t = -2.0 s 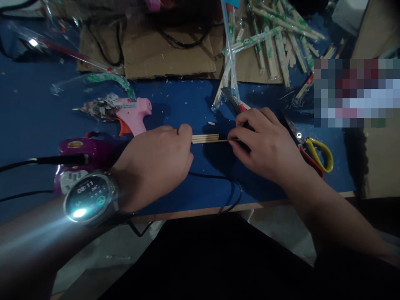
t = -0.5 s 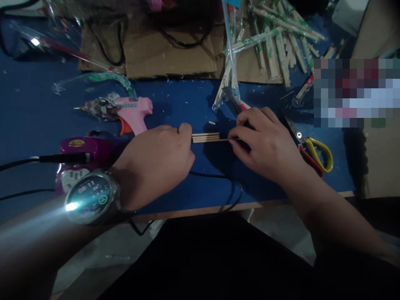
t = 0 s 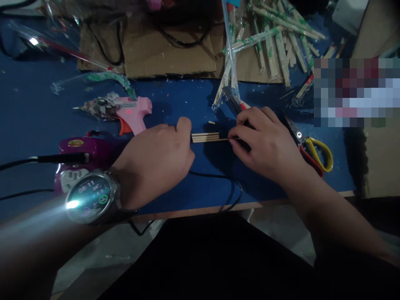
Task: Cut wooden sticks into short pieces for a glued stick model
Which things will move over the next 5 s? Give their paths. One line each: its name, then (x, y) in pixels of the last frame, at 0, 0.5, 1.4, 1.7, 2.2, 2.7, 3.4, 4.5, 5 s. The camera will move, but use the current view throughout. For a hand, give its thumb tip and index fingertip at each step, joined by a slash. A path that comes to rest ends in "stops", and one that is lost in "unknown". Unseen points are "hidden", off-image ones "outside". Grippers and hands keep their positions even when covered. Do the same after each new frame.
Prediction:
red and black utility knife: (238, 105) (238, 105) (238, 105) (238, 105) (238, 105) (238, 105) (238, 105) (250, 100) (257, 118)
left hand: (183, 144)/(183, 131) (182, 145)/(187, 131) (183, 146)/(189, 135) (186, 147)/(204, 124) (186, 146)/(206, 129) (188, 146)/(206, 127) (185, 146)/(201, 129) (189, 144)/(195, 128) (207, 166)/(212, 135)
right hand: (234, 138)/(228, 139) (234, 139)/(227, 139) (235, 138)/(227, 138) (235, 139)/(227, 139) (234, 138)/(227, 139) (234, 138)/(227, 138) (234, 138)/(228, 138) (242, 134)/(234, 133) unknown

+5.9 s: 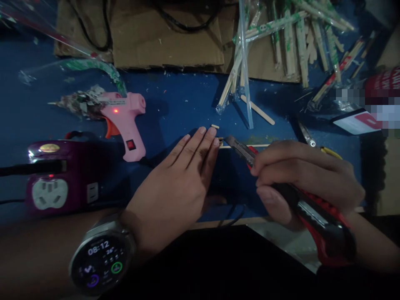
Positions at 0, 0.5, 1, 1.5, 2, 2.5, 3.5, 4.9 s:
red and black utility knife: (294, 198) (285, 198) (280, 193) (280, 200) (269, 206) (247, 212) (232, 207) (235, 206)
left hand: (217, 188)/(221, 141) (221, 189)/(219, 140) (222, 188)/(221, 140) (222, 190)/(220, 141) (221, 189)/(219, 142) (211, 180)/(219, 141) (211, 175)/(220, 140) (214, 179)/(220, 140)
right hand: (252, 186)/(257, 191) (247, 182)/(250, 185) (248, 182)/(249, 190) (248, 185)/(249, 191) (241, 190)/(243, 196) (232, 202)/(230, 207) (219, 201)/(217, 210) (219, 202)/(220, 210)

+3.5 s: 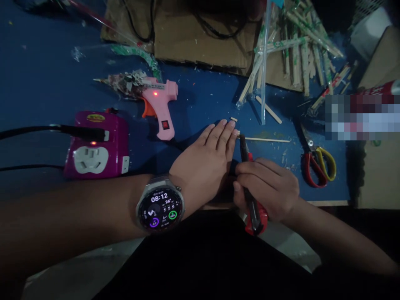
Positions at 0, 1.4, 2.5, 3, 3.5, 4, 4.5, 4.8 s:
red and black utility knife: (250, 185) (250, 186) (246, 182) (247, 183) (245, 183) (278, 207) (271, 139) (273, 139)
left hand: (226, 162)/(236, 132) (228, 166)/(236, 132) (226, 166)/(235, 132) (227, 167)/(235, 132) (226, 166)/(235, 132) (230, 173)/(234, 132) (232, 174)/(234, 131) (228, 171)/(238, 129)
right hand: (237, 181)/(235, 188) (235, 184)/(236, 191) (235, 181)/(235, 189) (234, 181)/(235, 189) (234, 181)/(234, 191) (255, 191)/(254, 201) (253, 142)/(246, 131) (258, 143)/(249, 129)

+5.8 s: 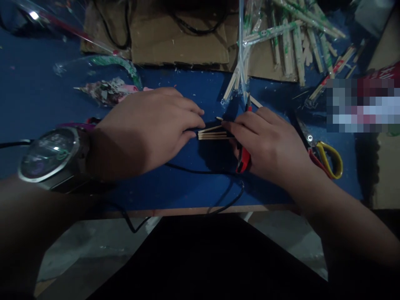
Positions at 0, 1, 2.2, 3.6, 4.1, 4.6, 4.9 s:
long wooden stick: (231, 137) (230, 138) (232, 139) (239, 150) (239, 149) (238, 142) (239, 141)
red and black utility knife: (246, 133) (244, 135) (249, 134) outside (271, 115) (255, 124) (262, 120)
left hand: (195, 129)/(203, 128) (198, 122)/(200, 131) (198, 126)/(205, 125) (206, 153)/(200, 156) (203, 151)/(196, 152) (205, 144)/(199, 149) (209, 152)/(200, 157)
right hand: (235, 137)/(221, 124) (234, 138)/(224, 132) (241, 138)/(236, 144) unknown

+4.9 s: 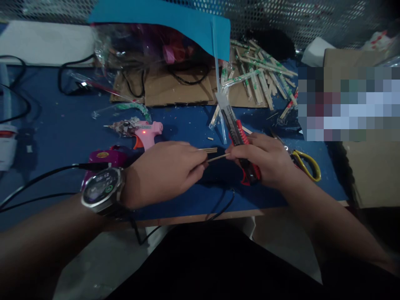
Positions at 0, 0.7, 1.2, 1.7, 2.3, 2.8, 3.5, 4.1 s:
long wooden stick: (226, 155) (227, 109) (214, 89) (226, 89) (256, 112) (265, 138) (257, 141) (254, 141)
red and black utility knife: (238, 138) (298, 118) (251, 125) (242, 129) (286, 120) (291, 126) (291, 130) (289, 129)
left hand: (203, 165)/(196, 170) (214, 161)/(220, 162) (208, 150)/(209, 159) (209, 155)/(211, 167) (214, 167)/(220, 176) (218, 177)/(224, 187) (214, 178)/(209, 190) (212, 171)/(206, 188)
right hand: (236, 156)/(225, 157) (239, 158)/(255, 129) (248, 154)/(239, 150) (244, 154)/(254, 125) (263, 136)/(256, 115) (279, 129)/(270, 133) (293, 121)/(289, 123) (291, 120)/(292, 121)

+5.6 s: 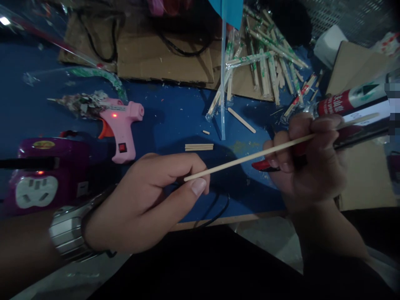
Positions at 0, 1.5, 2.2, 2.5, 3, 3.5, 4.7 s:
long wooden stick: (279, 148) (276, 149) (274, 146) (262, 93) (263, 114) (266, 118) (254, 121)
red and black utility knife: (328, 142) (323, 144) (317, 139) (306, 130) (259, 177) (254, 183) (247, 190)
left hand: (206, 178)/(200, 202) (209, 178)/(194, 207) (210, 169)/(201, 203) (204, 156)/(197, 185) (211, 164)/(200, 194) (209, 164)/(204, 193) (204, 160)/(204, 188)
right hand: (323, 131)/(319, 132) (305, 138)/(329, 119) (286, 136)/(301, 115) (313, 142)/(253, 132) (277, 195)/(239, 175) (272, 194)/(230, 182) (260, 195)/(222, 190)

